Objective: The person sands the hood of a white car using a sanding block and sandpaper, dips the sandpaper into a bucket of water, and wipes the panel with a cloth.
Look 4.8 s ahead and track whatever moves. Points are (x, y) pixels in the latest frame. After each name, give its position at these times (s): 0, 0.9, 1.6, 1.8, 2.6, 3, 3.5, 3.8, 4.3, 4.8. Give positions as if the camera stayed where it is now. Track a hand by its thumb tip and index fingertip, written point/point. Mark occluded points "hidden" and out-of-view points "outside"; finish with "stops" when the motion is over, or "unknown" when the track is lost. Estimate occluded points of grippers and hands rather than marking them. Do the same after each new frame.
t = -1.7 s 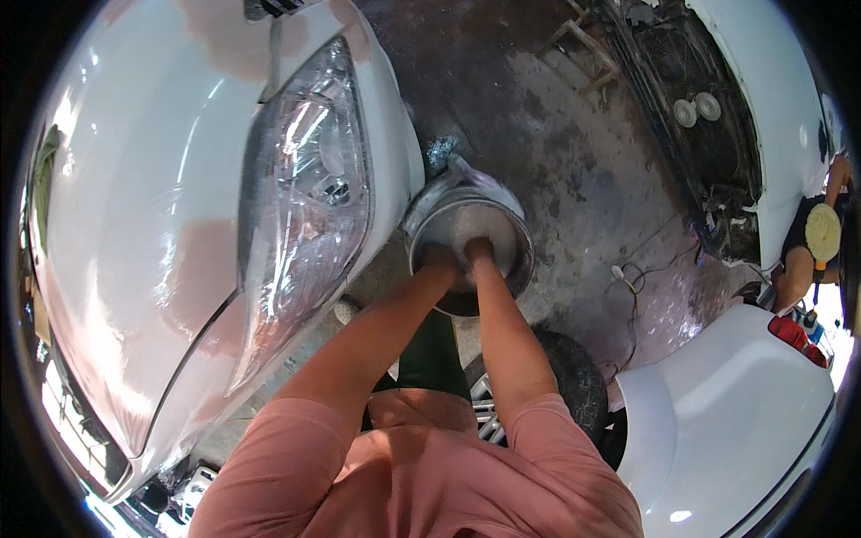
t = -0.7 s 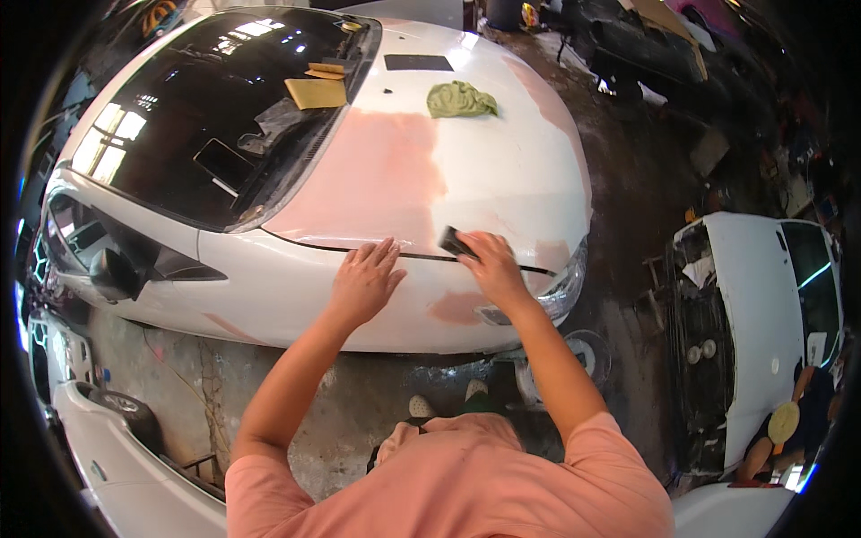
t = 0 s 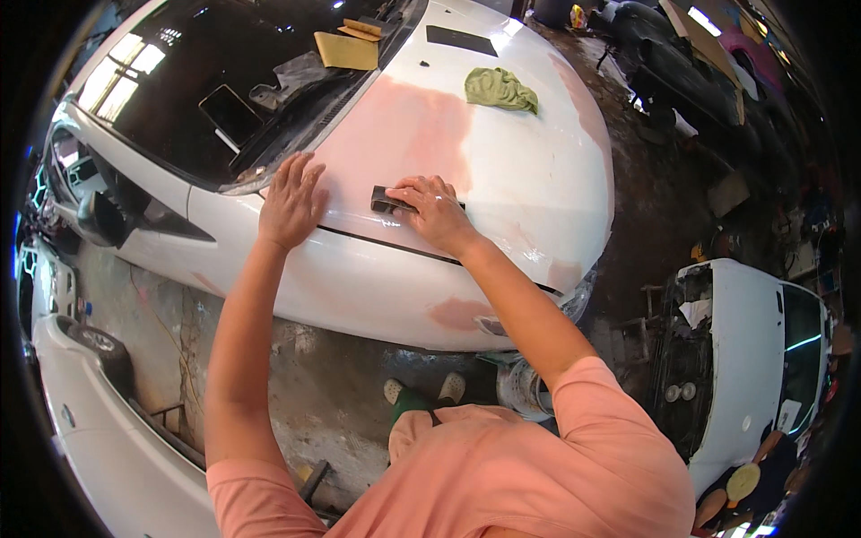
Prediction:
black sanding block wrapped in sandpaper: (410, 203) (423, 246) (439, 248) (440, 211) (415, 238) (437, 244) (421, 241) (352, 227) (367, 232) (392, 243)
left hand: (321, 190)/(319, 166) (314, 192)/(313, 169) (311, 195)/(309, 172) (314, 192)/(313, 170) (306, 192)/(306, 169) (306, 193)/(307, 171) (262, 189)/(261, 170) stops
right hand: (405, 224)/(397, 204) (411, 247)/(402, 229) (427, 250)/(419, 229) (431, 226)/(425, 207) (402, 239)/(394, 219) (420, 249)/(408, 231) (406, 247)/(390, 230) (355, 238)/(337, 218) (361, 243)/(342, 221) (382, 250)/(364, 230)

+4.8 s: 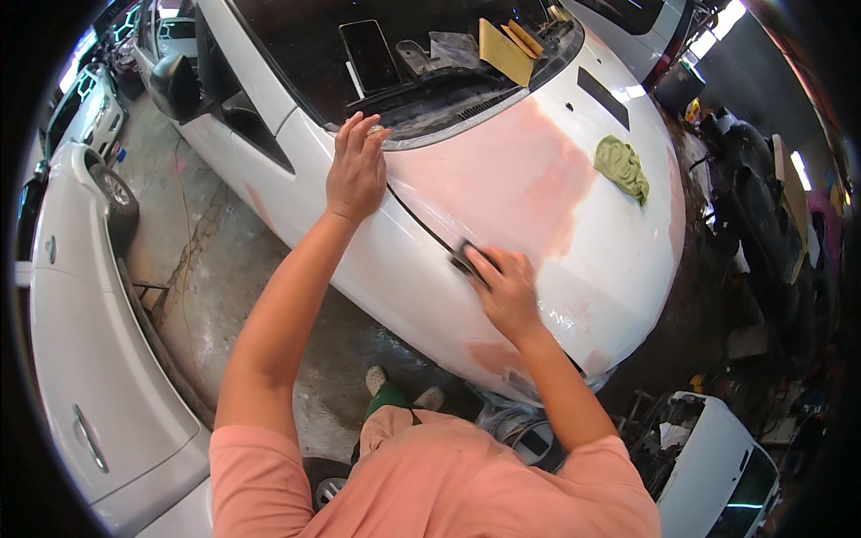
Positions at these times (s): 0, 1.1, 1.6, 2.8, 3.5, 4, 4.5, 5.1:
black sanding block wrapped in sandpaper: (482, 270) (482, 258) (419, 187) (461, 205) (429, 169) (510, 272) (476, 225) (532, 283)
left hand: (378, 151)/(387, 131) (356, 195)/(377, 188) (350, 197)/(371, 194) (345, 183)/(356, 185) (328, 169)/(331, 170) (331, 175)/(331, 173) (336, 176)/(337, 174) (340, 174)/(341, 175)
right hand: (467, 271)/(463, 245) (471, 253)/(487, 237) (417, 185)/(439, 183) (454, 199)/(472, 209) (422, 166)/(441, 168) (510, 255)/(524, 268) (465, 219)/(490, 227) (520, 263)/(537, 275)

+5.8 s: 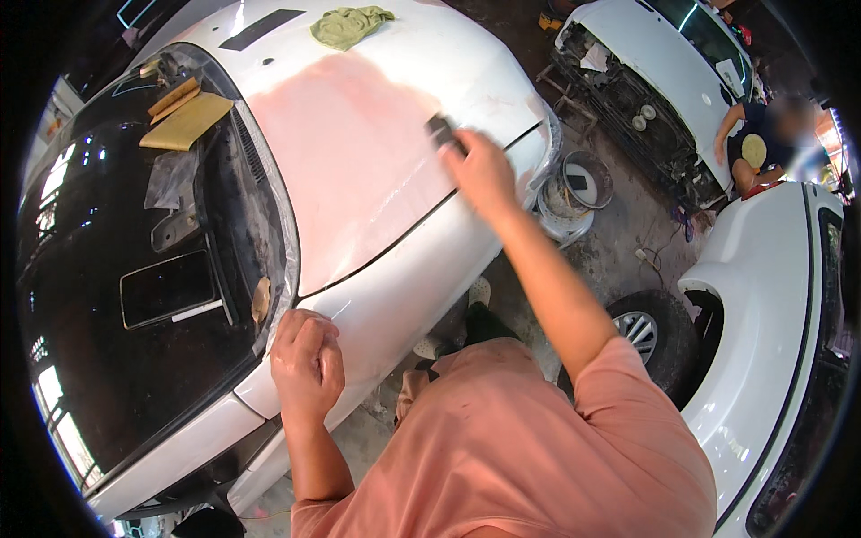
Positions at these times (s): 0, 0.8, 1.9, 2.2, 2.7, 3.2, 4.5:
black sanding block wrapped in sandpaper: (453, 145) (451, 130) (440, 162) (442, 163) (437, 97) (583, 183) (537, 239)
left hand: (322, 339)/(325, 336) (385, 236)/(378, 220) (390, 243)/(379, 220) (391, 241)/(383, 218) (405, 239)/(386, 207) (494, 166)/(437, 129) (508, 221)/(509, 190)
right hand: (445, 148)/(455, 134) (445, 137)/(449, 124) (436, 162)/(430, 141) (441, 171)/(435, 148) (436, 105)/(432, 85) (583, 189)/(583, 174) (553, 215)/(523, 224)

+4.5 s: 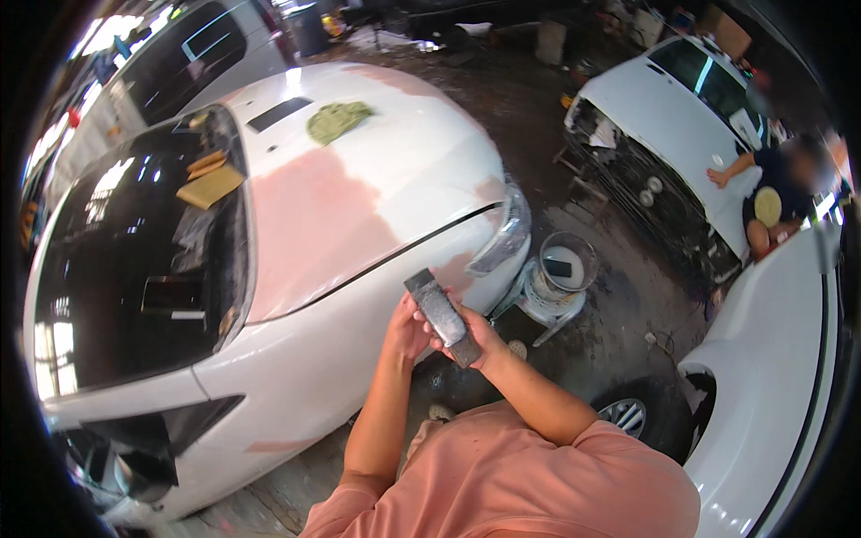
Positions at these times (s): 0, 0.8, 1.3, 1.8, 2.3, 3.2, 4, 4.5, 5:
black sanding block wrapped in sandpaper: (443, 317) hidden hidden (448, 228) (323, 275) (326, 278) (350, 258) (341, 267) (345, 269)
left hand: (410, 298)/(431, 273) (549, 305)/(545, 298) (557, 307)/(552, 294) (471, 237)/(462, 217) (345, 284)/(338, 263) (343, 285)/(338, 266) (368, 265)/(364, 246) (362, 275)/(358, 255) (363, 282)/(362, 259)
right hand: (455, 296)/(424, 302) (596, 401)/(592, 403) (589, 366)/(584, 367) (542, 231)/(542, 220) (426, 205)/(441, 188) (435, 205)/(447, 188) stops

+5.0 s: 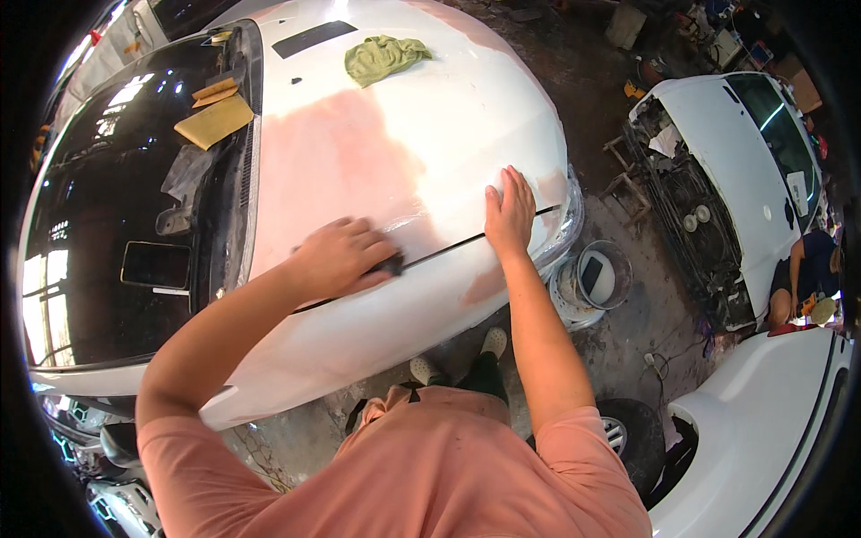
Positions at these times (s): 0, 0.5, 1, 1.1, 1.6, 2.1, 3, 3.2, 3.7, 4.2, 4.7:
black sanding block wrapped in sandpaper: (365, 261) (376, 258) (372, 254) (351, 268) (349, 270) (352, 274) (362, 254) (379, 235) (398, 217) (406, 205) (377, 228)
left hand: (384, 282)/(388, 251) (397, 277)/(402, 249) (395, 270)/(394, 244) (375, 279)/(373, 253) (377, 282)/(373, 254) (373, 290)/(373, 261) (387, 267)/(379, 239) (399, 243)/(389, 218) (418, 224)/(407, 201) (429, 210)/(417, 188) (397, 235)/(387, 211)

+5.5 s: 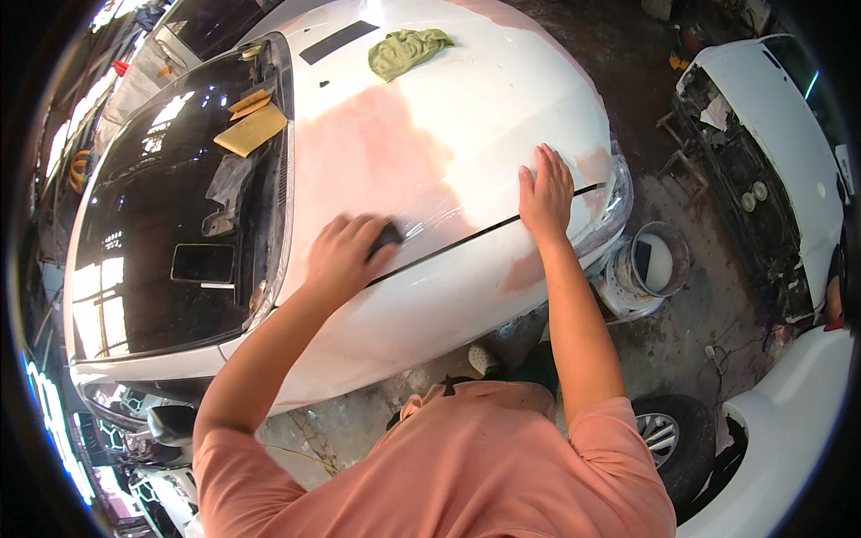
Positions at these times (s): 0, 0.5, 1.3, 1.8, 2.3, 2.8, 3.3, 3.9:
black sanding block wrapped in sandpaper: (371, 243) (396, 240) (433, 205) (428, 212) (491, 130) (297, 300) (280, 346) (269, 359)
left hand: (387, 251)/(379, 227) (412, 248)/(405, 224) (452, 214)/(445, 190) (449, 219)/(439, 196) (513, 141)/(499, 121) (283, 272)/(281, 258) (264, 328)/(260, 308) (250, 343)/(247, 323)

